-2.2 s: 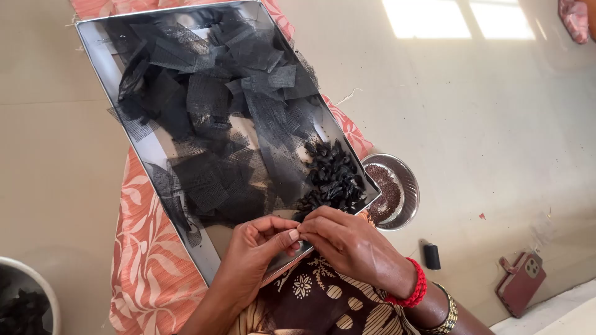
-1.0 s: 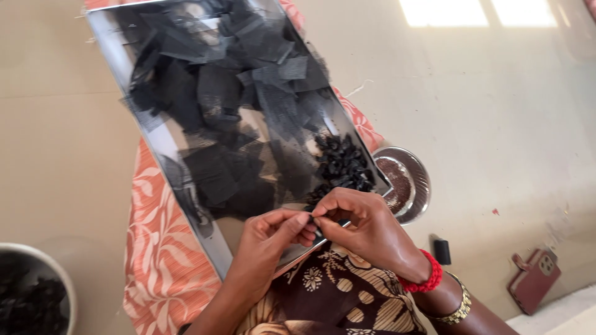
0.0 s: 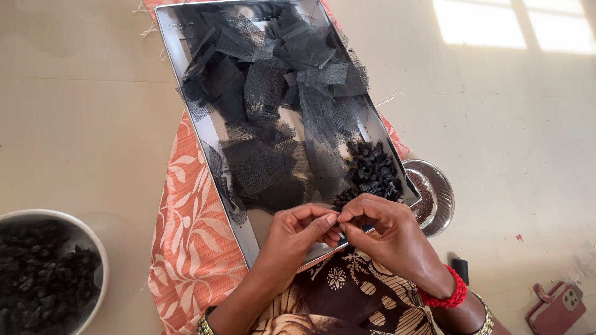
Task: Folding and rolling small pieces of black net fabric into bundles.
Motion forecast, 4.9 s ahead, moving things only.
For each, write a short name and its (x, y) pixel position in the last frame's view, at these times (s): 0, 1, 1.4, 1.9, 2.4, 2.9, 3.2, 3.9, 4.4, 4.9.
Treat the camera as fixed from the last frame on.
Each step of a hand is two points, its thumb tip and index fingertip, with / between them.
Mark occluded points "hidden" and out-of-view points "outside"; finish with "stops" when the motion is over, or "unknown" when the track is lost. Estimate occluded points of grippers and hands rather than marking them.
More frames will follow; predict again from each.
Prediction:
left hand: (331, 216)/(340, 219) (331, 221)/(341, 216) (337, 231)/(336, 223) (333, 224)/(340, 224) (336, 234)/(338, 227) (326, 216)/(338, 213) (336, 231)/(340, 226) (337, 226)/(343, 207) (332, 217)/(343, 209) (338, 217)/(348, 211)
right hand: (346, 226)/(340, 220) (346, 225)/(344, 221) (347, 227)/(343, 224) (345, 228)/(348, 224) (350, 231)/(347, 228) (349, 226)/(350, 220) (348, 231)/(347, 225) (418, 184)/(419, 175) (400, 197)/(408, 194) (402, 199)/(395, 188)

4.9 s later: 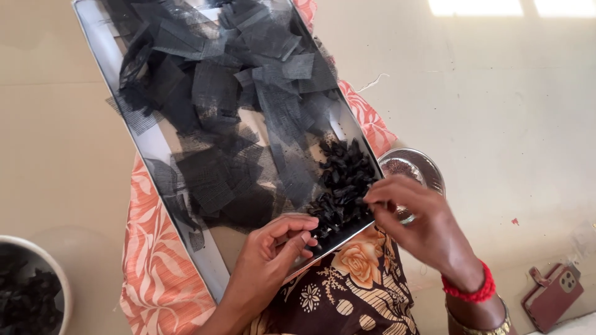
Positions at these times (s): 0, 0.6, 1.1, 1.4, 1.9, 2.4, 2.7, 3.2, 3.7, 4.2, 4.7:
black net piece with brown seeds: hidden hidden hidden hidden hidden hidden (266, 183) (280, 172) (267, 219) (270, 220) (288, 227)
left hand: (305, 234)/(318, 225) (301, 236)/(312, 226) (300, 235)/(310, 226) (298, 234)/(309, 227) (297, 236)/(309, 231) (289, 236)/(301, 231) (282, 233)/(292, 230) (248, 219)/(266, 210) (260, 228)/(267, 219) (252, 225)/(261, 216) (278, 228)/(292, 218)
right hand: (375, 211)/(367, 200) (505, 276)/(509, 282) (525, 285)/(535, 266) (527, 272)/(536, 260) (476, 158)/(480, 155) (268, 199)/(264, 161) (257, 198)/(247, 163) (301, 185)/(289, 179) (276, 228)/(275, 222) (308, 241)/(296, 229) (375, 202)/(375, 186)

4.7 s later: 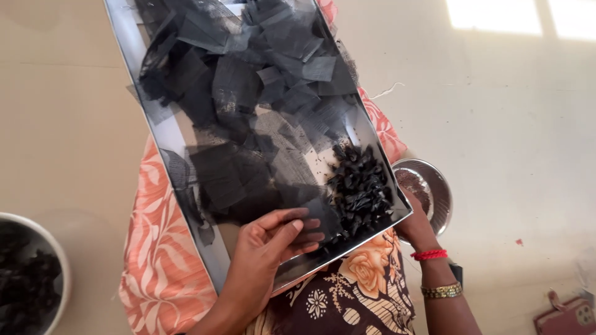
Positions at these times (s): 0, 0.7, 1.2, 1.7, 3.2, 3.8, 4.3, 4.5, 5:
black net piece with brown seeds: (305, 221) (304, 224) (305, 227) (304, 228) (304, 233) stops
left hand: (296, 222)/(309, 213) (295, 223)/(307, 220) (295, 227)/(308, 223) (295, 227)/(309, 225) (300, 232)/(317, 226) stops
right hand: (386, 205)/(386, 188) (394, 210)/(391, 213) (390, 214)/(394, 205) (399, 220)/(398, 218) (324, 231)/(314, 224) (415, 200)/(405, 192) (457, 183)/(459, 173) (410, 210)/(399, 200) (324, 232)/(319, 218)

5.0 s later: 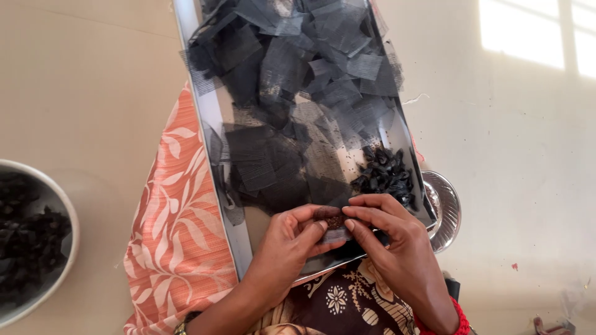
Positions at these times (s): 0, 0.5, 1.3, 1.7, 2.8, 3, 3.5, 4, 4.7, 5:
black net piece with brown seeds: (333, 221) (332, 221) (337, 224) (336, 223) (344, 215) (344, 216) (340, 222) (338, 221) (350, 228) (352, 226)
left hand: (325, 219)/(341, 217) (324, 218)/(339, 212) (328, 222)/(343, 221) (329, 223)/(346, 224) (330, 218)/(338, 211) (330, 221)/(337, 214) (334, 224)/(332, 218) (336, 222)/(332, 217) (343, 228)/(347, 215) (344, 227)/(347, 211)
right hand: (351, 224)/(347, 210) (348, 231)/(341, 217) (355, 224)/(351, 218) (351, 223)/(348, 217) (360, 215)/(360, 197) (359, 221)/(353, 209) (348, 228)/(343, 213) (348, 233)/(342, 214) (362, 231)/(357, 223) (361, 231)/(356, 220)

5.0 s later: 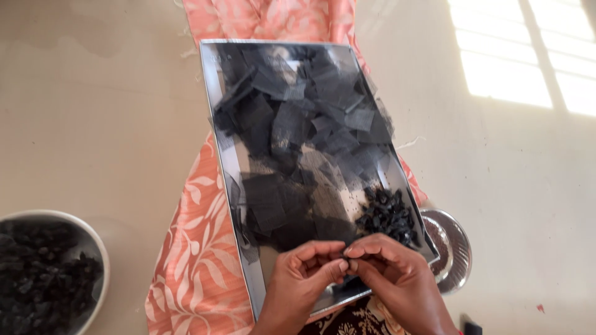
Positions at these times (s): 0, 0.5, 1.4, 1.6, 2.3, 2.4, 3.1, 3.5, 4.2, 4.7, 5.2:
black net piece with brown seeds: (348, 262) (348, 271) (355, 275) (355, 274) (361, 271) (363, 274) (351, 268) (354, 271) (350, 266) (344, 264) (362, 253)
left hand: (340, 264)/(344, 248) (338, 266)/(338, 261) (349, 281)/(351, 265) (349, 276)/(350, 266) (358, 279)/(355, 276) (361, 280)/(357, 280) (347, 270)/(349, 268) (352, 281)/(350, 278) (346, 273)/(344, 270) (339, 261)/(347, 263) (337, 260)/(343, 256)
right hand: (357, 267)/(351, 256) (354, 281)/(342, 260) (363, 275)/(364, 265) (363, 275)/(360, 266) (368, 273)/(363, 265) (370, 275)/(365, 268) (360, 269)/(359, 264) (359, 269)/(359, 266) (357, 269)/(355, 261) (350, 268)/(353, 261) (367, 258)/(364, 250)

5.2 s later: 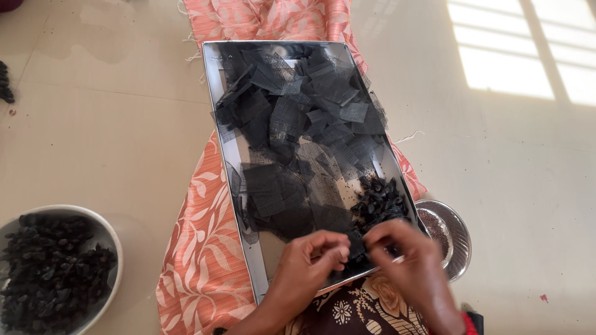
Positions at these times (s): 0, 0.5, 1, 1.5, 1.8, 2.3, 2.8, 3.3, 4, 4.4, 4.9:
black net square: hidden (276, 208) (275, 204) (332, 226) (335, 229) (335, 226) (336, 229) (337, 232) (334, 241) stops
left hand: (343, 250)/(349, 247) (347, 252)/(352, 257) (344, 255)/(349, 258) (337, 240)/(328, 211) (327, 231)/(332, 235) (326, 228)/(334, 225) (325, 230)/(338, 231) (330, 232)/(341, 232) (331, 238)/(341, 236) (332, 242)/(343, 239) (334, 242)/(345, 240)
right hand: (373, 248)/(369, 241) (323, 220)/(318, 206) (289, 207)/(280, 198) (351, 229)/(344, 225) (351, 228)/(344, 228) (348, 234)/(344, 232) (427, 235)/(428, 230) (409, 248)/(412, 244) (459, 227)/(455, 221) (353, 242)/(345, 237) (360, 243)/(348, 237)

